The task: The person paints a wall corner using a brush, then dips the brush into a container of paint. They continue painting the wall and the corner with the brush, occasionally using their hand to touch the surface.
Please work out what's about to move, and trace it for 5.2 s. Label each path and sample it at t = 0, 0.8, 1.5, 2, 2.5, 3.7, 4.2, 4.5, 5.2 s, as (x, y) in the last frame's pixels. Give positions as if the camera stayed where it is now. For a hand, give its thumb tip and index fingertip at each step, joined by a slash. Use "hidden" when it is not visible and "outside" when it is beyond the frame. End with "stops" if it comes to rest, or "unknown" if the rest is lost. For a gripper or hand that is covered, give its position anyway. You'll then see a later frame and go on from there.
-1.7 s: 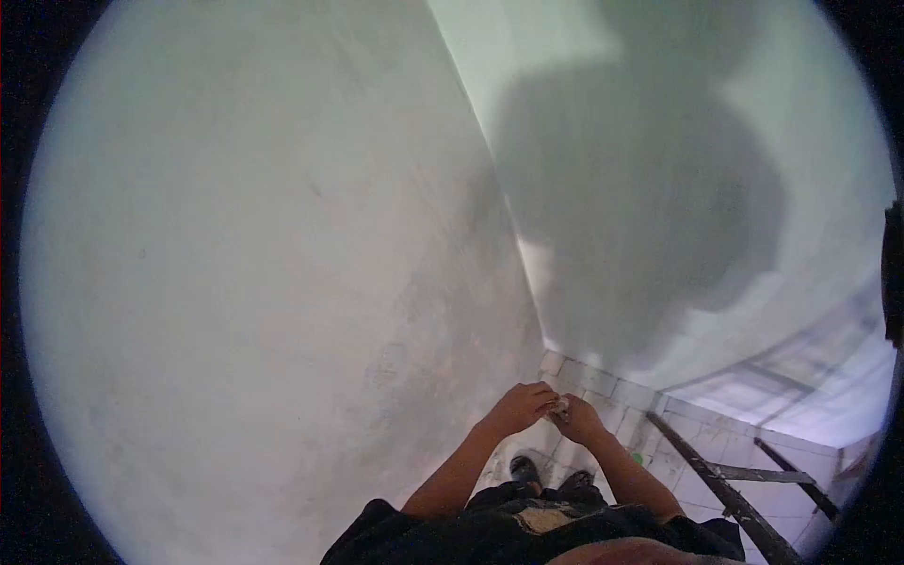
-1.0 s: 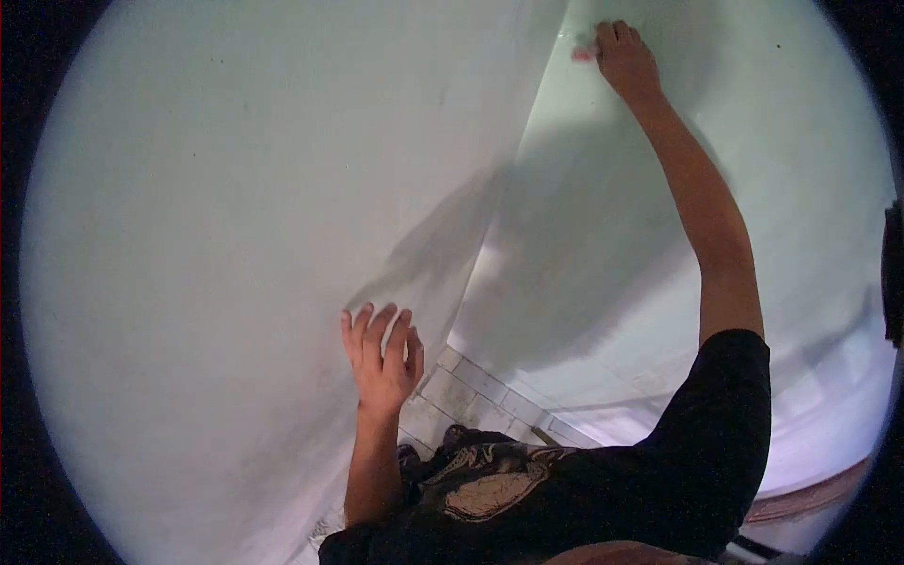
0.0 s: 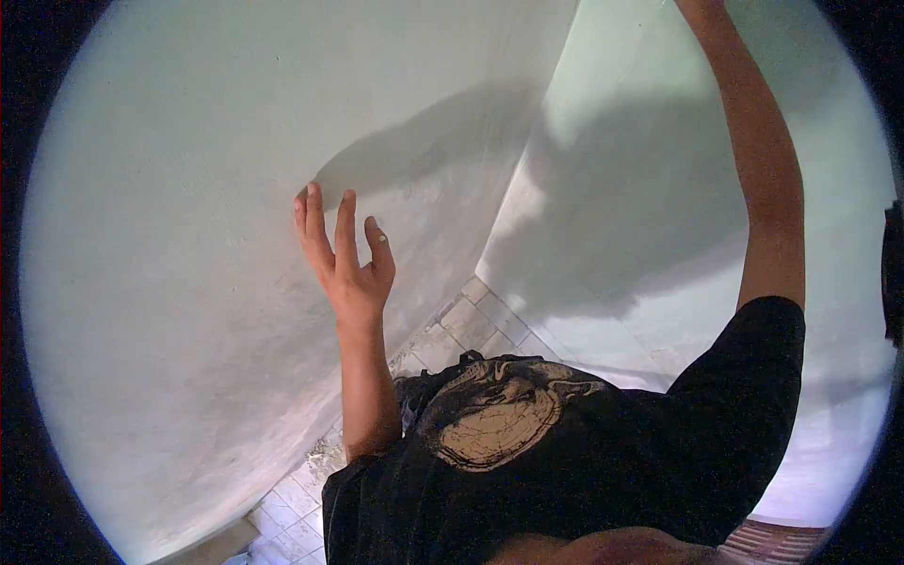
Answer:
small paintbrush: (576, 119) (631, 24) (530, 176) (566, 108) (552, 144) (587, 117) (646, 0) (605, 86) (526, 230)
left hand: (364, 221)/(353, 191) (402, 201)/(402, 169) (386, 216)/(389, 190) (381, 219)/(384, 195) (381, 235)/(381, 213) (379, 230)/(391, 216) (386, 229)/(394, 216) (387, 231)/(394, 217) (461, 255)/(467, 244)
right hand: outside (633, 34)/(631, 19) (534, 182)/(534, 177) (559, 115)/(562, 106) (549, 150)/(551, 147) (589, 116)/(589, 104) (644, 6)/outside outside (529, 232)/(528, 226)

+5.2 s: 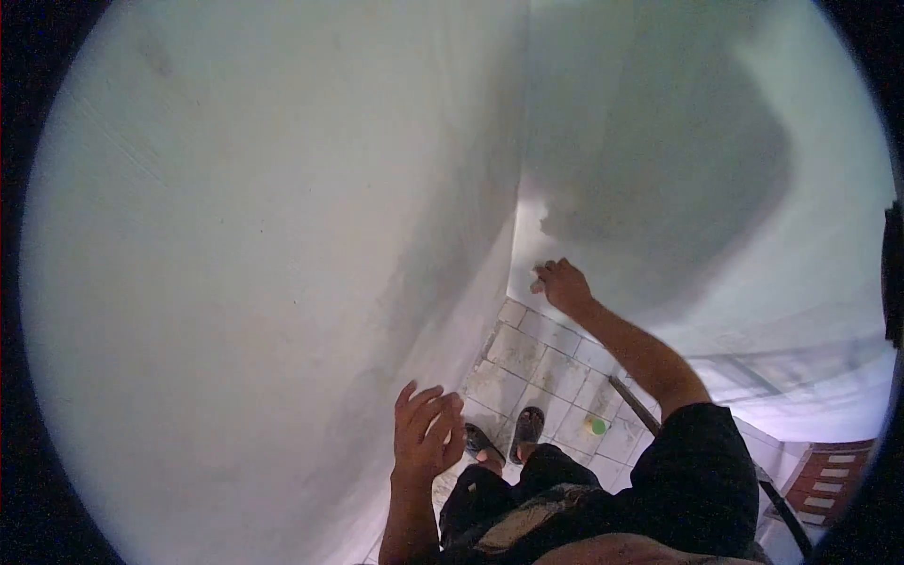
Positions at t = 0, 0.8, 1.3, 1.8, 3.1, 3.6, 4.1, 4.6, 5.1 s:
small paintbrush: (541, 281) (537, 382) (547, 411) (594, 370) (556, 204) (537, 277) (526, 218) (533, 229) (537, 236)
left hand: (456, 414)/(458, 406) (541, 418)/(545, 402) (554, 427)/(551, 418) (581, 379)/(589, 369) (479, 279)/(478, 267) (482, 285)/(484, 271) (495, 281)/(492, 265) stops
right hand: (546, 283)/(542, 274) (534, 396)/(532, 374) (538, 440)/(553, 419) (587, 369)/(591, 363) (544, 209)/(561, 197) (541, 277)/(538, 267) (525, 219)/(525, 207) (524, 255)/(524, 247) (527, 250)/(527, 239)

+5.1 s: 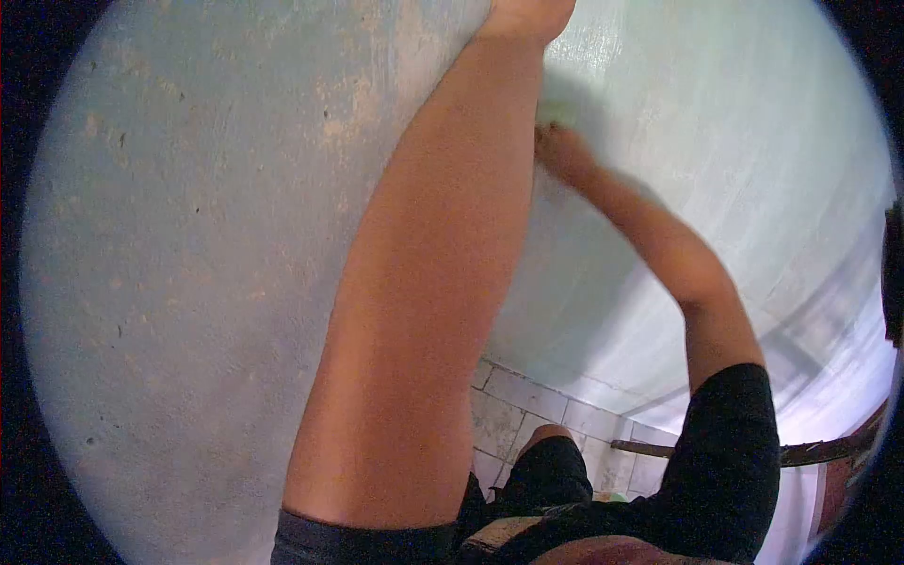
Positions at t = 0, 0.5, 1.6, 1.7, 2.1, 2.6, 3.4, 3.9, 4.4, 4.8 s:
small paintbrush: (549, 127) (584, 34) (553, 98) (540, 143) (530, 171) (518, 204) (535, 221) (571, 128) outside (571, 54)
left hand: outside outside (564, 5)/outside (570, 1)/outside (567, 3)/outside (570, 8)/outside (568, 4)/outside (577, 3)/outside outside outside
right hand: (536, 150)/(534, 140) (582, 32)/(584, 29) (542, 121)/(539, 112) (528, 170)/(525, 161) (549, 65)/(551, 63) (516, 203)/(519, 197) (530, 226)/(533, 220) (569, 150)/(563, 140) outside (562, 71)/(561, 65)

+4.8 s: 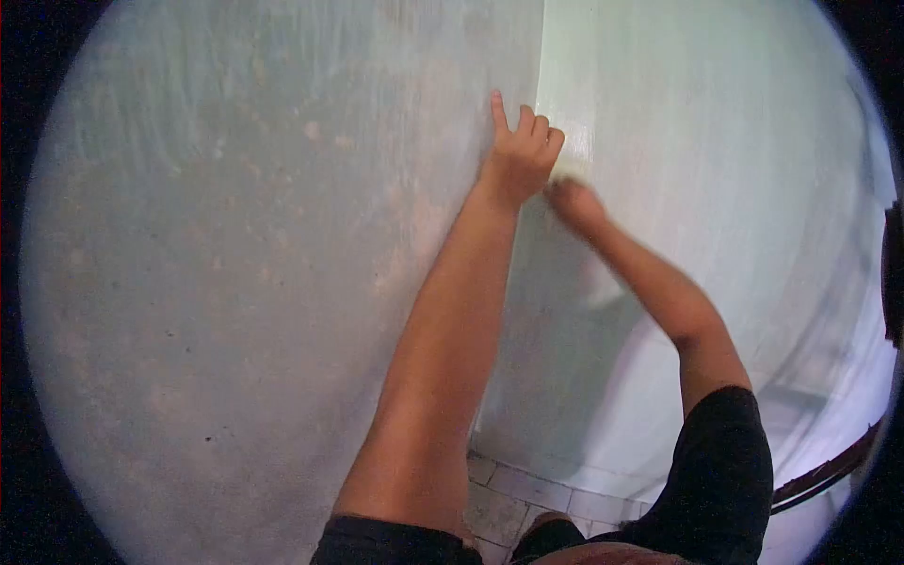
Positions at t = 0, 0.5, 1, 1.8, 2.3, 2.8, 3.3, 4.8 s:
small paintbrush: (562, 184) (596, 189) (537, 384) (542, 506) (568, 512) (580, 521) (600, 424) (542, 267)
left hand: (550, 143)/(545, 140) (597, 178)/(594, 173) (583, 181)/(589, 169) (542, 517)/(547, 498) (556, 517)/(556, 504) (571, 523)/(575, 511) (499, 435)/(492, 420) (497, 437)/(475, 403)
right hand: (555, 201)/(554, 195) (584, 193)/(593, 184) (537, 387)/(531, 376) (538, 520)/(543, 507) (564, 538)/(581, 511) (564, 523)/(566, 516) (594, 429)/(584, 419) (532, 284)/(534, 272)

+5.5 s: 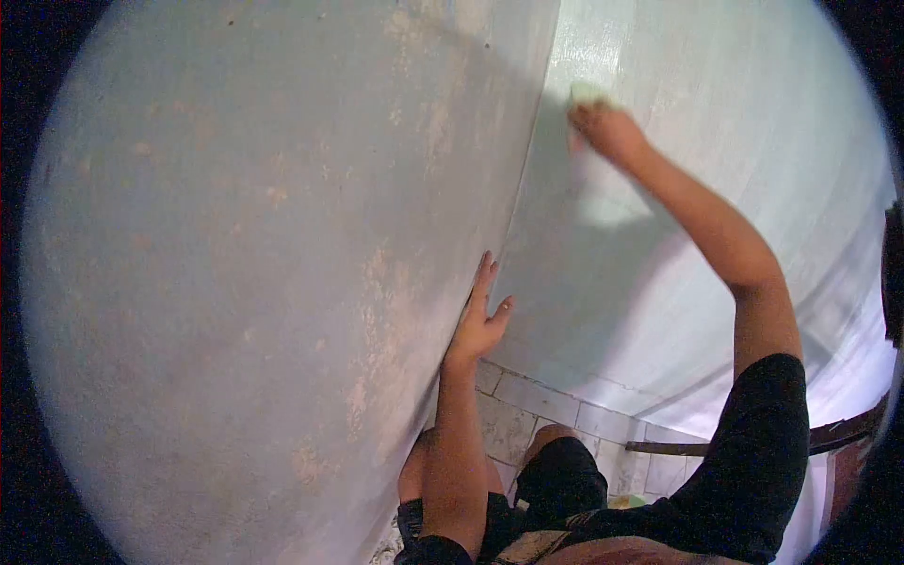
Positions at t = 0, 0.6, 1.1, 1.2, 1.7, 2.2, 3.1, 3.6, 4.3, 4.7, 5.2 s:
small paintbrush: (582, 112) (582, 52) (549, 143) (561, 106) (564, 95) (564, 111) (585, 44) (560, 220) (571, 214) (613, 3) (563, 178)
left hand: (507, 302)/(485, 256) (508, 305)/(493, 257) (507, 306)/(494, 255) (508, 305)/(495, 255) (506, 305)/(490, 257) (499, 304)/(491, 258) (497, 298)/(493, 257) (500, 300)/(494, 259) (499, 299)/(494, 259) (509, 299)/(501, 256) (520, 298)/(512, 255)
right hand: (577, 137)/(578, 118) (579, 61)/(580, 48) (543, 152)/(557, 146) (560, 116)/(577, 108) (564, 115)/(564, 103) (557, 116)/(572, 114) (575, 44)/(585, 48) (559, 222)/(558, 214) (568, 232)/(563, 219) (608, 6)/(613, 3) (559, 181)/(560, 180)

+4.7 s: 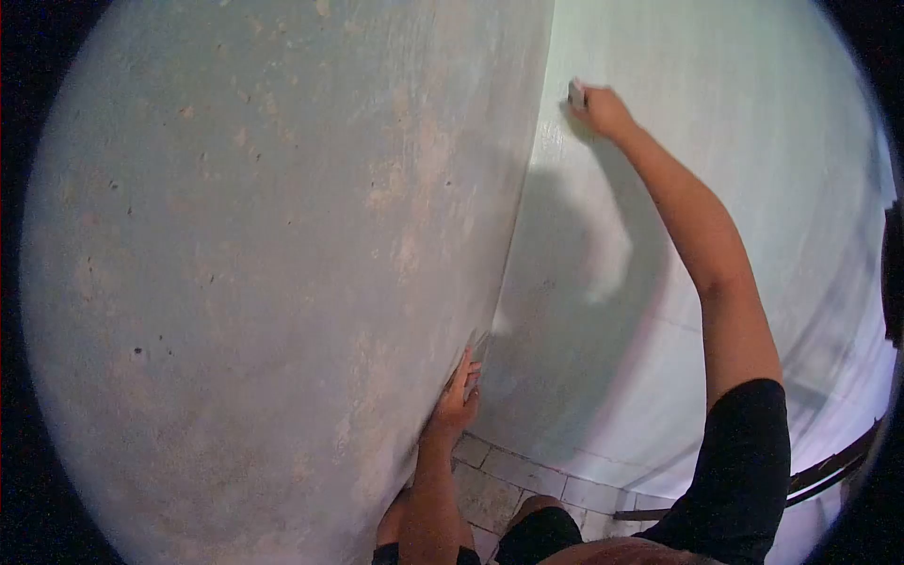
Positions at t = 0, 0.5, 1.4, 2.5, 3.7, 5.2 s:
small paintbrush: (576, 99) (530, 278) (532, 208) (560, 101) (539, 479) (502, 467)
left hand: (473, 392)/(467, 353) (483, 391)/(476, 353) (484, 401)/(488, 381) (478, 413)/(485, 394) (509, 440)/(509, 429) (484, 433)/(483, 421)
right hand: (571, 104)/(577, 99) (525, 282)/(528, 280) (524, 218)/(544, 212) (561, 107)/(556, 94) (546, 470)/(546, 474) (512, 462)/(518, 455)

